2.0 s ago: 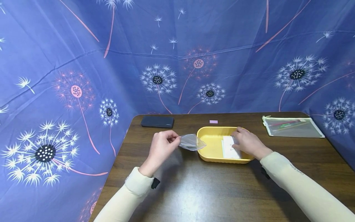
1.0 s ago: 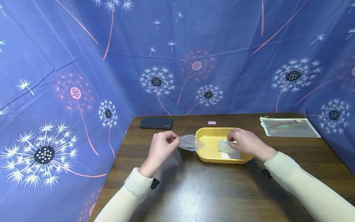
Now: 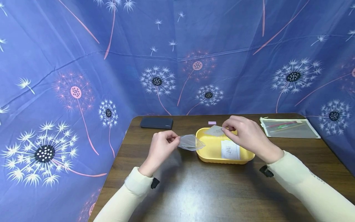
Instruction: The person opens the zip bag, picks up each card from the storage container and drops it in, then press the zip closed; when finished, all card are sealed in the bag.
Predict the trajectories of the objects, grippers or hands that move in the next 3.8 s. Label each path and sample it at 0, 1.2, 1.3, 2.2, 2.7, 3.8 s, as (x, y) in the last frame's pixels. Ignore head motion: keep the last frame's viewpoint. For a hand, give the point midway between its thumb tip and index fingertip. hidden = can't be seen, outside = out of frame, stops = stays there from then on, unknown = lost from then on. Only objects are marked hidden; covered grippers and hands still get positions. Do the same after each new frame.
white paper card with writing: (215, 131) (195, 142) (194, 143) (190, 142) (188, 142) hidden
right hand: (228, 130) (212, 143) (210, 144) (200, 145) (195, 146) (215, 140)

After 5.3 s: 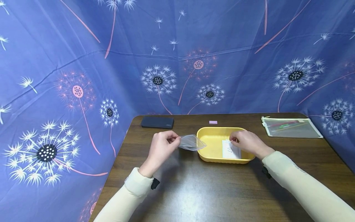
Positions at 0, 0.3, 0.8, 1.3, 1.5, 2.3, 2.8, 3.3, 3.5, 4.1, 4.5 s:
white paper card with writing: (231, 149) (231, 149) (230, 148) (228, 149) (228, 148) (231, 147) (230, 148) (223, 147) (220, 143) (210, 130) (205, 134)
right hand: (235, 144) (235, 146) (232, 149) (231, 150) (231, 149) (237, 144) (237, 146) (231, 143) (229, 139) (224, 129) (218, 137)

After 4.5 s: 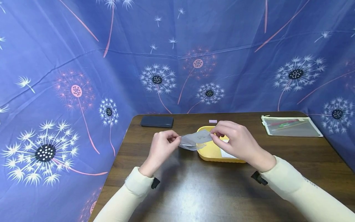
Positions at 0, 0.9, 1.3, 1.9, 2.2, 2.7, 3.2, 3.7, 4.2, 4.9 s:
white paper card with writing: (200, 137) (190, 142) (188, 142) (188, 142) (188, 142) hidden hidden hidden hidden hidden
right hand: (217, 137) (201, 146) (196, 146) (193, 147) (194, 146) (200, 139) (215, 136) (225, 135) (231, 142) (232, 147)

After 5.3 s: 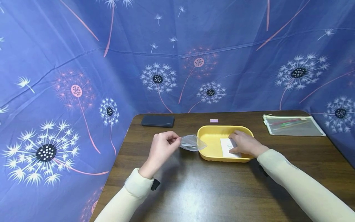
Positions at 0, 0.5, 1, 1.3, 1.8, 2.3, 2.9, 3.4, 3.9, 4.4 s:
white paper card with writing: (230, 148) (231, 147) (231, 148) (231, 150) (231, 150) (221, 139) hidden (205, 141) (196, 142) (192, 142)
right hand: (234, 146) (235, 142) (237, 142) (238, 144) (238, 144) (232, 133) (220, 134) (214, 141) (206, 145) (199, 144)

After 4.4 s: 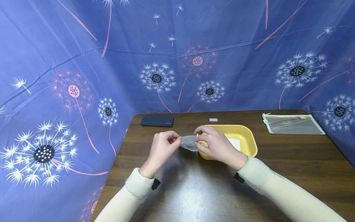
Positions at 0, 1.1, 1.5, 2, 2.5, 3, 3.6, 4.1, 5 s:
white paper card with writing: (235, 144) (235, 144) (235, 144) (235, 144) (235, 144) (235, 144) (238, 144) (240, 147) (260, 157)
right hand: (199, 144) (192, 146) (195, 142) (207, 136) (227, 132) (234, 139) (234, 146) (235, 144) (240, 145)

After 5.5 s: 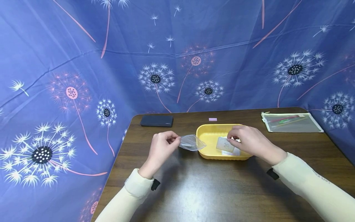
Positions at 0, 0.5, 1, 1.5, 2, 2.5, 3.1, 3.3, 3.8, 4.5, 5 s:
white paper card with writing: (226, 145) (220, 126) (207, 130) (197, 137) (192, 139) (191, 141) (192, 140) hidden hidden hidden hidden
right hand: (234, 141) (230, 133) (219, 139) (210, 144) (202, 145) (197, 147) (199, 144) (203, 139) (222, 131) (234, 139) (232, 145)

